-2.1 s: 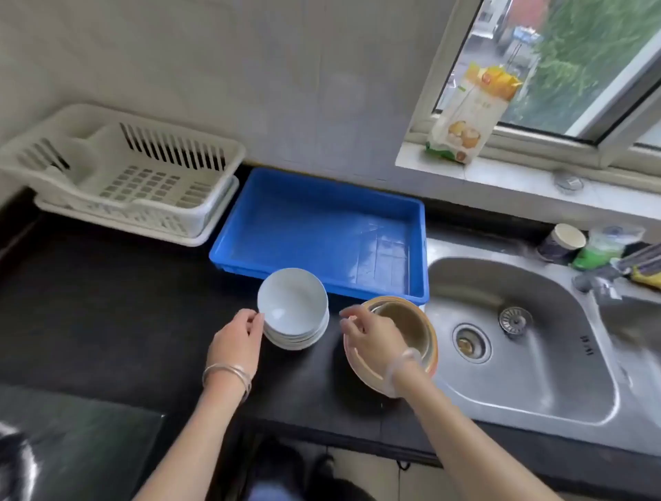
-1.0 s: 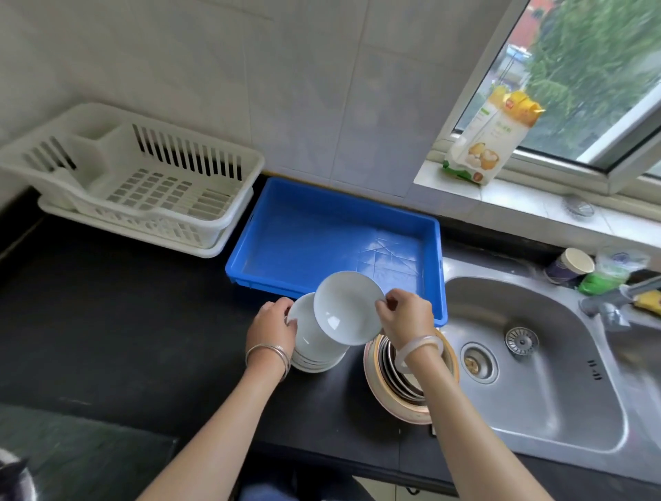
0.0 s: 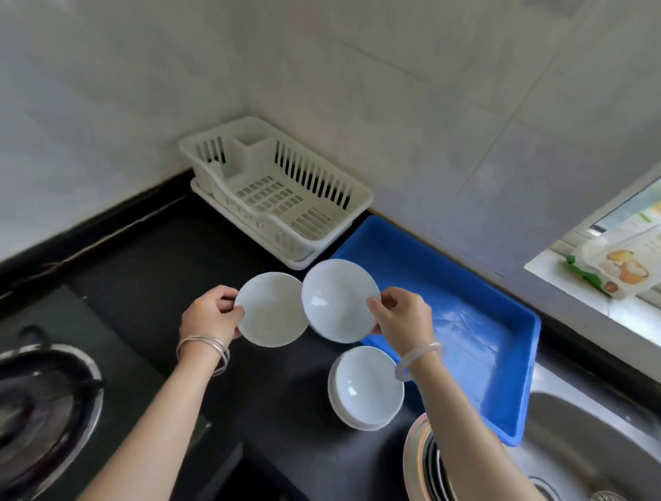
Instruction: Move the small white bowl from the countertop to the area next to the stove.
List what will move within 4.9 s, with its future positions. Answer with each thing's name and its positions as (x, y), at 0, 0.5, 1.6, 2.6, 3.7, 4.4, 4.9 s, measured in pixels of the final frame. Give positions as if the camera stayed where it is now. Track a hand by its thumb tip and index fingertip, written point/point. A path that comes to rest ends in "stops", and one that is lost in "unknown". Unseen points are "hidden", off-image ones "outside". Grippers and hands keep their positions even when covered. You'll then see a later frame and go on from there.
small white bowl: (340, 301) (222, 247) (183, 230) (162, 207) stops
small white bowl: (272, 309) (157, 273) (125, 255) (114, 237) stops
small white bowl: (369, 385) (369, 385) (369, 385) (369, 385) (369, 385) (371, 382) (399, 376)
left hand: (240, 307)/(245, 297) (128, 286)/(126, 275) (108, 271)/(103, 270) (102, 255)/(97, 253) (341, 363)/(339, 350) (340, 361)/(339, 355) (339, 360)/(344, 357)
right hand: (373, 299)/(374, 313) (251, 252)/(248, 250) (202, 243)/(210, 232) (180, 218)/(191, 214) (381, 351)/(383, 343) (404, 359)/(407, 357) (435, 366)/(436, 369)

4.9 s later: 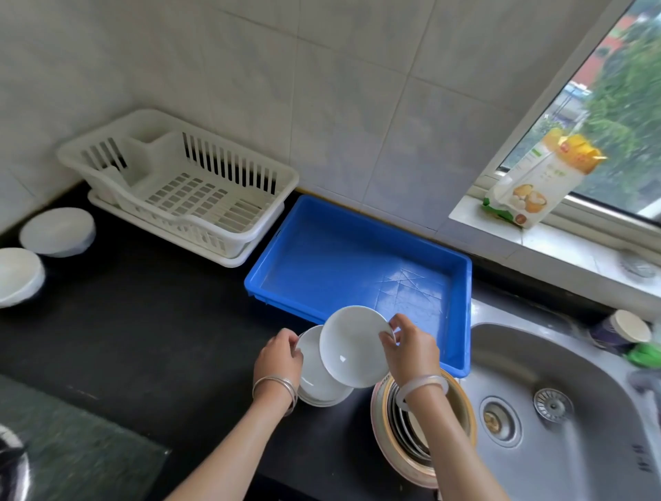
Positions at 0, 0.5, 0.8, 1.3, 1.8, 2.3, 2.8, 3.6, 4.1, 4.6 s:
small white bowl: (356, 346) (323, 311) (235, 293) (135, 264) (124, 260) (117, 257) (111, 255) stops
small white bowl: (315, 367) (267, 324) (172, 323) (62, 312) (57, 307) stops
small white bowl: hidden (323, 371) (323, 371) (323, 371) (323, 371) (323, 371) (323, 371) (323, 371) (322, 366) (344, 351)
left hand: (294, 347)/(298, 343) (236, 323)/(238, 312) (131, 334)/(130, 322) (22, 337)/(21, 328) (29, 330)/(20, 324) (28, 330)/(27, 328) (34, 334)/(29, 330) (240, 355)/(248, 345) (293, 377)/(290, 350) (293, 380)/(288, 357)
right hand: (385, 328)/(387, 330) (352, 302)/(357, 306) (266, 285)/(270, 285) (161, 264)/(166, 251) (151, 263)/(153, 250) (141, 257)/(150, 252) (136, 255)/(147, 254) (337, 327)/(333, 334) (353, 355)/(356, 352) (379, 339)/(378, 339)

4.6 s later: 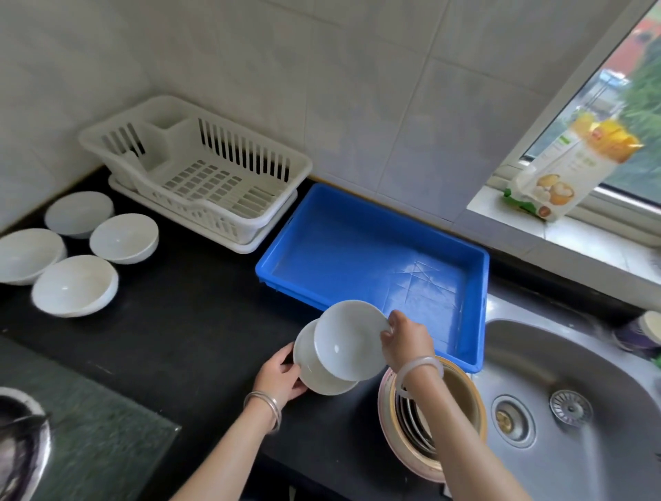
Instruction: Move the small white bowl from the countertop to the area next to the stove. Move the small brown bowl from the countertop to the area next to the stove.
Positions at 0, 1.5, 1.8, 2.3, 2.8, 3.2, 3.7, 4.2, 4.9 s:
small white bowl: (352, 340) (185, 266) (179, 265) stops
white bowl: (318, 364) (141, 323) (142, 323) (139, 322) (127, 320) stops
small brown bowl: (443, 402) (443, 402) (443, 402) (443, 402) (443, 402) (443, 402) (447, 409) (473, 403) (398, 338)
small brown bowl: hidden hidden hidden hidden hidden hidden hidden (430, 415) (345, 354)
left hand: (301, 367)/(296, 344) (94, 350)/(85, 334) (96, 351)/(93, 342) (97, 352)/(100, 341) (235, 359)/(239, 346) (404, 375)/(401, 364) (420, 386)/(419, 373) (421, 380)/(423, 382) (315, 345)/(315, 345)
right hand: (389, 329)/(387, 329) (213, 276)/(215, 263) (202, 273)/(211, 261) (196, 274)/(206, 269) (294, 306)/(282, 306) (456, 382)/(454, 375) (480, 397)/(485, 398) (499, 402)/(499, 399) (427, 337)/(423, 336)

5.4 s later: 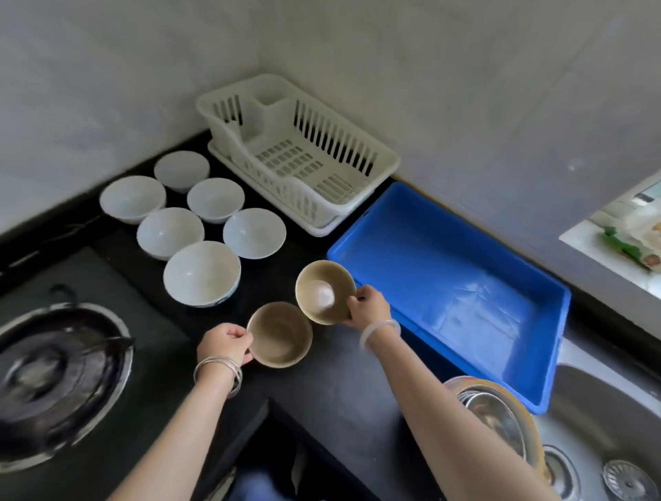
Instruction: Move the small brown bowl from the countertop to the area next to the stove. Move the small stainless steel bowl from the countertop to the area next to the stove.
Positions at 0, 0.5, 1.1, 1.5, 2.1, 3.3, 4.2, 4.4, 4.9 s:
small brown bowl: (325, 292) (290, 275) stops
small brown bowl: (279, 335) (257, 326) (249, 321) stops
small stainless steel bowl: (496, 426) (496, 426) (496, 426) (496, 426) (496, 426) (527, 446) (479, 379) (425, 353) (338, 316)
small stainless steel bowl: hidden hidden hidden hidden hidden (481, 452) (421, 385) (367, 374) (299, 373)
left hand: (248, 336)/(250, 335) (226, 328)/(225, 326) (219, 320)/(215, 316) (238, 329)/(230, 309) (465, 403)/(461, 389) (468, 404)/(474, 409) (395, 367)/(395, 370) (333, 365)/(332, 370) (263, 370)/(265, 374)
right hand: (352, 298)/(350, 297) (312, 282)/(313, 278) (307, 285)/(311, 280) (340, 295)/(336, 286) (525, 437)/(516, 428) (562, 463)/(570, 473) (514, 389)/(510, 381) (458, 364)/(456, 361) (367, 317)/(366, 316)

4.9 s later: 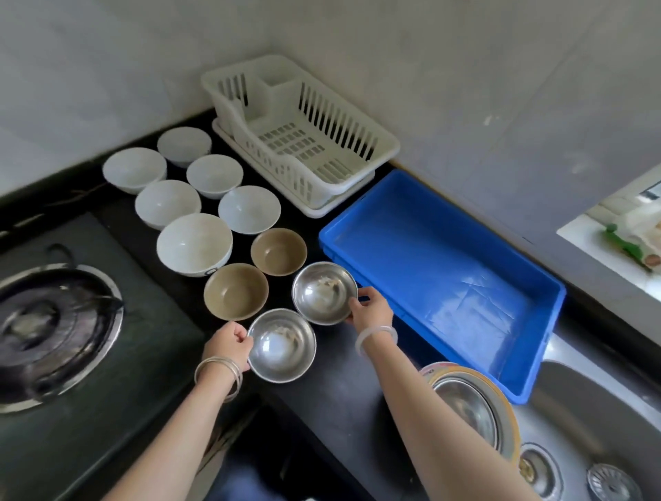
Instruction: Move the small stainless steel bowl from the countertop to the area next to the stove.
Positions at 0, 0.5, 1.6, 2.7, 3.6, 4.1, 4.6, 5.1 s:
small stainless steel bowl: (281, 345) (275, 342) (269, 338) stops
small stainless steel bowl: (465, 415) (465, 415) (465, 415) (466, 427) (511, 433) (542, 429) (450, 346) (381, 331)
small stainless steel bowl: hidden hidden hidden hidden (454, 436) (472, 410) (381, 376) (334, 391)
left hand: (246, 339)/(247, 343) (242, 334)/(244, 333) (343, 332)/(346, 323) (435, 403)/(433, 378) (441, 387)/(447, 364) (459, 361)/(460, 363) (355, 334)/(360, 336) (317, 349)/(322, 350)
right hand: (354, 297)/(352, 295) (344, 300)/(346, 295) (449, 359)/(443, 356) (510, 431)/(515, 426) (549, 450)/(551, 459) (576, 452)/(578, 456) (479, 350)/(483, 352) (417, 343)/(412, 330)

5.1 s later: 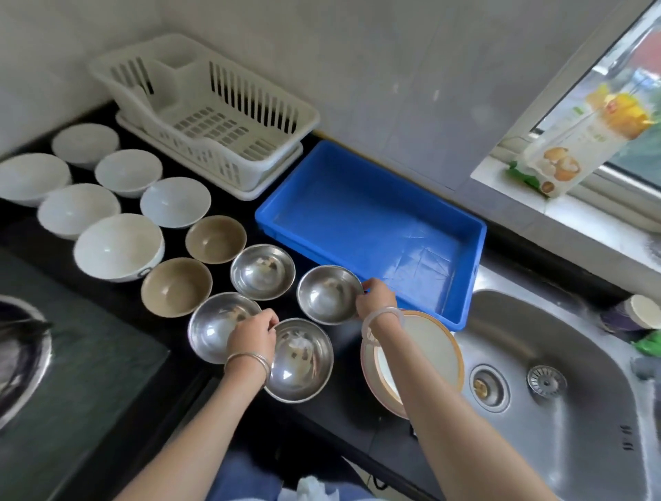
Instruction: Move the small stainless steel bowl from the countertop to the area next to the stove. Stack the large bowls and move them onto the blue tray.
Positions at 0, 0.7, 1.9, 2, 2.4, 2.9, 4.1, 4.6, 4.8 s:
small stainless steel bowl: (295, 359) (296, 358) (281, 349) stops
large orange-rimmed bowl: (419, 358) (419, 358) (406, 358) (406, 359) (436, 360) (501, 442) (498, 458) stops
left hand: (271, 324)/(276, 324) (269, 320)/(283, 313) (370, 327)/(370, 325) (369, 323)/(369, 322) (398, 317)/(402, 315) (462, 391)/(462, 388) (417, 361)/(419, 339) (361, 353)/(360, 329) (347, 343)/(361, 325)
right hand: (365, 298)/(360, 289) (349, 309)/(350, 298) (442, 375)/(442, 378) (442, 379)/(440, 382) (473, 391)/(468, 396) (544, 480)/(533, 479) (516, 417)/(517, 401) (447, 359)/(440, 351) (443, 355)/(435, 347)

